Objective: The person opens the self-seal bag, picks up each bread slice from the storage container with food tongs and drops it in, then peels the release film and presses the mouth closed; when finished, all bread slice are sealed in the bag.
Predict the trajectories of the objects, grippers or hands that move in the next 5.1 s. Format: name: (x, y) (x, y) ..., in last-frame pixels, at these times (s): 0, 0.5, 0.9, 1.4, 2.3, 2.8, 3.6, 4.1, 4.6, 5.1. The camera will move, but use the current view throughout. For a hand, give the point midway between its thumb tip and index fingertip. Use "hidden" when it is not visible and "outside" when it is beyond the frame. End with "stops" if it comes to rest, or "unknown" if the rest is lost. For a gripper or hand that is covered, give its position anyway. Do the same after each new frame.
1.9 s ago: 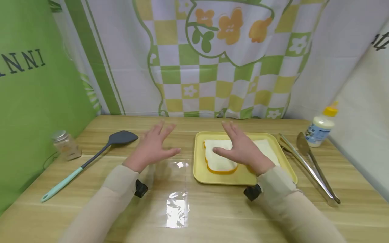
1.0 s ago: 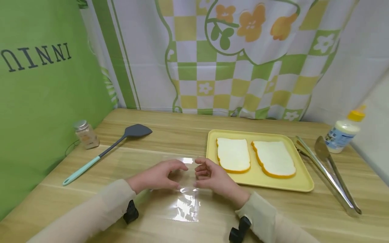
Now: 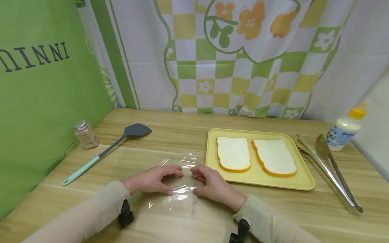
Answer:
left hand: (182, 183) (175, 183) (178, 184) (176, 181) (164, 168) (157, 170) (162, 171) stops
right hand: (194, 180) (194, 180) (194, 180) (194, 181) (195, 180) (195, 178) (197, 171) (245, 158) (302, 156) (343, 165)

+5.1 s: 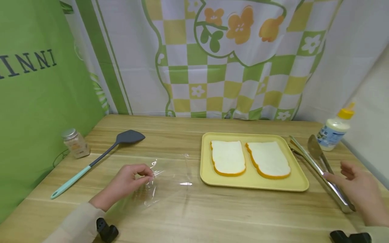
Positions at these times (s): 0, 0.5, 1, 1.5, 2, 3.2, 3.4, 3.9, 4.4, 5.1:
metal food tongs: (325, 174) (324, 174) (327, 169) (302, 158) (277, 160) (265, 165) (264, 166) (263, 163) (252, 160) (255, 155)
white bread slice with orange crust: (229, 158) (229, 158) (229, 158) (229, 158) (229, 158) (229, 158) (229, 158) (222, 158) (216, 155) (220, 149)
right hand: (335, 165) (329, 169) (330, 167) (308, 159) (282, 159) (269, 164) (268, 165) (265, 161) (255, 158) (259, 155)

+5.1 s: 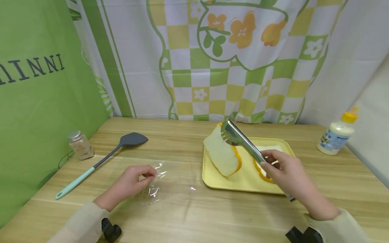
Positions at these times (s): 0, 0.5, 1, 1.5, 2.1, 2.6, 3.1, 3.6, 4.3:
clear plastic self-seal bag: (157, 184) (159, 180) (161, 174) (162, 175) (164, 174) (164, 174) (164, 174) (163, 173) (167, 174)
metal food tongs: (257, 157) (271, 147) (262, 153) (264, 158) (258, 175) (262, 181) (251, 190) (252, 194) (233, 190)
white bread slice with orange crust: (222, 151) (242, 145) (238, 141) (240, 141) (221, 153) (221, 160) (212, 174) (210, 180) (195, 179)
left hand: (160, 177) (164, 170) (171, 161) (175, 163) (176, 163) (176, 163) (177, 164) (178, 163) (184, 163)
right hand: (261, 157) (277, 152) (268, 159) (267, 161) (262, 171) (266, 181) (256, 188) (256, 191) (237, 188)

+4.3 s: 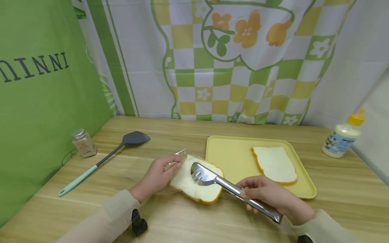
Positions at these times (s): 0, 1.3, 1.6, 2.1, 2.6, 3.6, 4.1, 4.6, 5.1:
clear plastic self-seal bag: (169, 173) (176, 173) (178, 173) (178, 176) (177, 176) (176, 176) (175, 173) (178, 174) (175, 171)
metal food tongs: (235, 191) (223, 187) (215, 183) (205, 180) (202, 180) (195, 179) (201, 181) (211, 186) (206, 181)
white bread slice with orange crust: (197, 179) (190, 174) (184, 172) (171, 167) (171, 166) (168, 166) (167, 166) (168, 163) (163, 160)
left hand: (186, 163) (192, 166) (195, 168) (194, 167) (193, 168) (194, 167) (191, 163) (197, 170) (192, 166)
right hand: (240, 189) (227, 185) (220, 183) (210, 179) (206, 181) (197, 179) (205, 183) (214, 185) (210, 179)

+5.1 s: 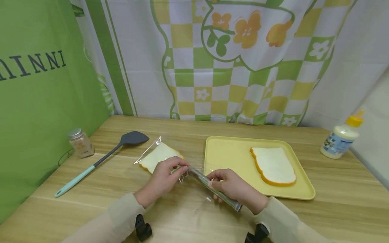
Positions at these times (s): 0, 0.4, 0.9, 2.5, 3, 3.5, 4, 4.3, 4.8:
metal food tongs: (205, 182) (211, 184) (242, 185) hidden (314, 176) (315, 167) (303, 155) (290, 156) (285, 161)
white bread slice with orange crust: (274, 166) (274, 166) (274, 166) (274, 166) (275, 165) (277, 160) (269, 155) (264, 154) (259, 156)
left hand: (191, 167) (186, 162) (182, 156) stops
right hand: (209, 180) (214, 181) (248, 183) unknown

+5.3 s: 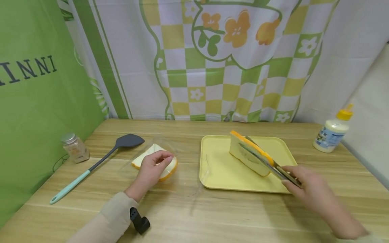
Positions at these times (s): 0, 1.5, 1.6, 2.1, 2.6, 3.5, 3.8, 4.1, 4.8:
metal food tongs: (277, 169) (256, 198) (253, 199) (240, 197) (224, 187) (221, 186) (223, 191) (218, 187) (201, 179)
white bread slice with orange crust: (250, 154) (220, 175) (217, 178) (205, 180) (193, 173) (191, 173) (189, 180) (185, 177) (170, 167)
left hand: (175, 157) (182, 156) (182, 156) (182, 157) (183, 157) (183, 159) (182, 160) (184, 162) (187, 161)
right hand: (283, 174) (262, 199) (259, 200) (245, 197) (229, 186) (227, 186) (227, 189) (223, 185) (204, 177)

